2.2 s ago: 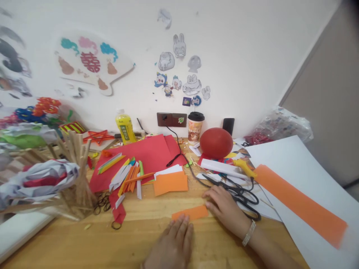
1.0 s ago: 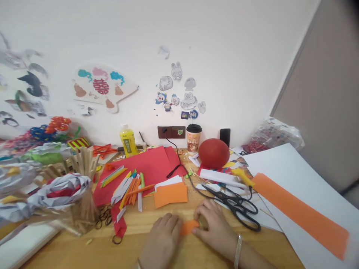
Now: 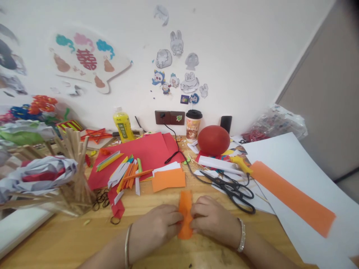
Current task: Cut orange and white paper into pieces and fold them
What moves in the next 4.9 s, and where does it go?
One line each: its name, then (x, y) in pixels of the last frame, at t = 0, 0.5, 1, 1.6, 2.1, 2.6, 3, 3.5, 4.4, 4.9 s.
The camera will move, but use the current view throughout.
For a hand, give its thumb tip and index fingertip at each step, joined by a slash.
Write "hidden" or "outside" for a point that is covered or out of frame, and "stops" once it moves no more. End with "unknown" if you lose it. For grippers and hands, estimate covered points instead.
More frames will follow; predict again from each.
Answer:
left hand: (184, 225)/(184, 229) (185, 230)/(186, 237) (181, 222)/(181, 229) (177, 244)/(180, 235) (179, 225)/(180, 232) (182, 223)/(181, 227) (183, 221)/(180, 224) (183, 222)/(181, 224) (181, 219)/(177, 223) (182, 224)/(177, 222)
right hand: (187, 230)/(190, 230) (189, 234)/(191, 228) (188, 229)/(190, 226) (190, 230)/(191, 227) (188, 227)/(191, 225) (188, 224)/(191, 220) (186, 228)/(191, 219) (190, 220)/(189, 216) (185, 233)/(185, 210) (191, 219)/(186, 211)

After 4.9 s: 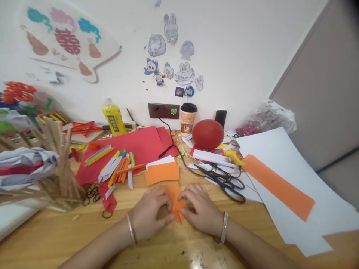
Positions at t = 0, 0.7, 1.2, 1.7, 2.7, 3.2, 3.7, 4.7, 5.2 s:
left hand: (175, 216)/(170, 214) (176, 211)/(170, 212) (166, 210)/(174, 197) (168, 202)/(175, 199) (174, 225)/(180, 222) (174, 213)/(176, 218) (176, 209)/(175, 212) (177, 208)/(174, 209) (177, 207)/(174, 209)
right hand: (184, 210)/(180, 203) (179, 221)/(179, 202) (191, 213)/(185, 199) (192, 196)/(187, 195) (185, 212)/(184, 217) (184, 217)/(183, 216) (182, 214)/(185, 213) (180, 221)/(183, 208) (191, 201)/(186, 201)

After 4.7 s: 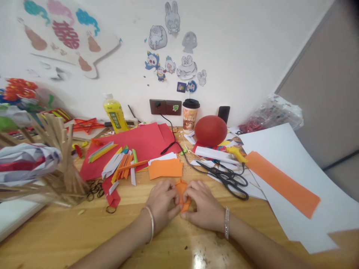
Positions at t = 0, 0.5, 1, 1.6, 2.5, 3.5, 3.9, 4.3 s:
small orange paper piece: (182, 196) (183, 197) (182, 198) (184, 192) (183, 189) (183, 187) stops
left hand: (180, 204)/(177, 205) (180, 203)/(177, 205) (172, 190)/(175, 185) (174, 197)/(177, 199) (175, 192)/(176, 199) (175, 190)/(173, 198) (172, 189)/(175, 189) (171, 194)/(181, 193)
right hand: (183, 217)/(185, 204) (194, 197)/(189, 197) (187, 215)/(185, 200) (193, 199)/(194, 198) (191, 198)/(194, 195) (194, 190)/(196, 192) (193, 188)/(194, 191) (194, 188)/(196, 188)

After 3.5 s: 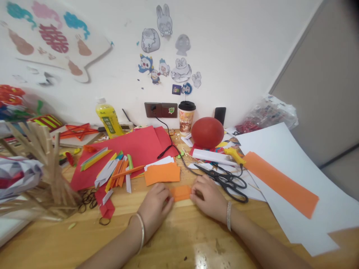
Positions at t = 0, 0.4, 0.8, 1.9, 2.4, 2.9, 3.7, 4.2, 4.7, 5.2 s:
small orange paper piece: (181, 193) (179, 192) (178, 193) (174, 215) (179, 190) (181, 192) (180, 194) (181, 195) (181, 194) (180, 198)
left hand: (172, 196)/(171, 204) (170, 195)/(173, 195) (169, 201)/(179, 199) (171, 208)/(176, 199) (169, 204)/(168, 203) (166, 202)/(173, 193) (173, 198)/(174, 203) (174, 195)/(180, 192) (165, 202)/(174, 196) (173, 206)/(177, 206)
right hand: (192, 195)/(194, 197) (192, 193)/(193, 196) (192, 192)/(195, 192) (191, 204)/(179, 205) (191, 199)/(191, 202) (194, 199)/(190, 201) (191, 196)/(192, 199) (190, 193)/(194, 195) (194, 194)/(195, 192) (186, 197)/(186, 201)

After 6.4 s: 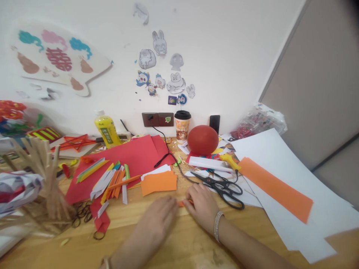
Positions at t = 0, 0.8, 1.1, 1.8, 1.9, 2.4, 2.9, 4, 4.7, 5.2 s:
small orange paper piece: (180, 203) (177, 205) (172, 205) (124, 174) (125, 173) (126, 176) stops
small orange paper piece: (159, 183) (159, 183) (159, 183) (159, 183) (159, 183) (157, 183) (177, 218) (182, 212) stops
left hand: (175, 215)/(180, 206) (165, 232)/(177, 213) unknown
right hand: (186, 199)/(189, 200) (186, 212)/(178, 203) (185, 213)/(177, 203) (191, 197)/(183, 192) (191, 198)/(183, 194) (189, 199)/(181, 198) (187, 221)/(190, 225) (188, 205)/(185, 208) stops

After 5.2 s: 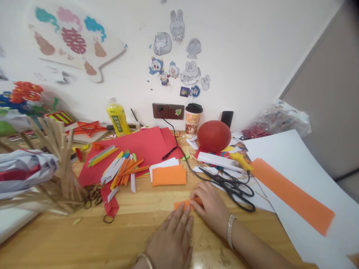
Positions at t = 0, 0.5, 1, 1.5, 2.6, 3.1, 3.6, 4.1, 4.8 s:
left hand: (190, 244)/(194, 218) (191, 243)/(194, 217) (183, 243)/(192, 218) (177, 236)/(186, 220) (180, 217)/(181, 219) (182, 217)/(183, 223) (181, 212)/(180, 217) stops
right hand: (193, 199)/(192, 201) (192, 199)/(193, 201) (201, 200)/(202, 196) (201, 202)/(203, 194) (195, 214)/(186, 223) (191, 219)/(190, 222) (190, 214)/(191, 216) (190, 212)/(191, 214) (187, 225)/(190, 215)

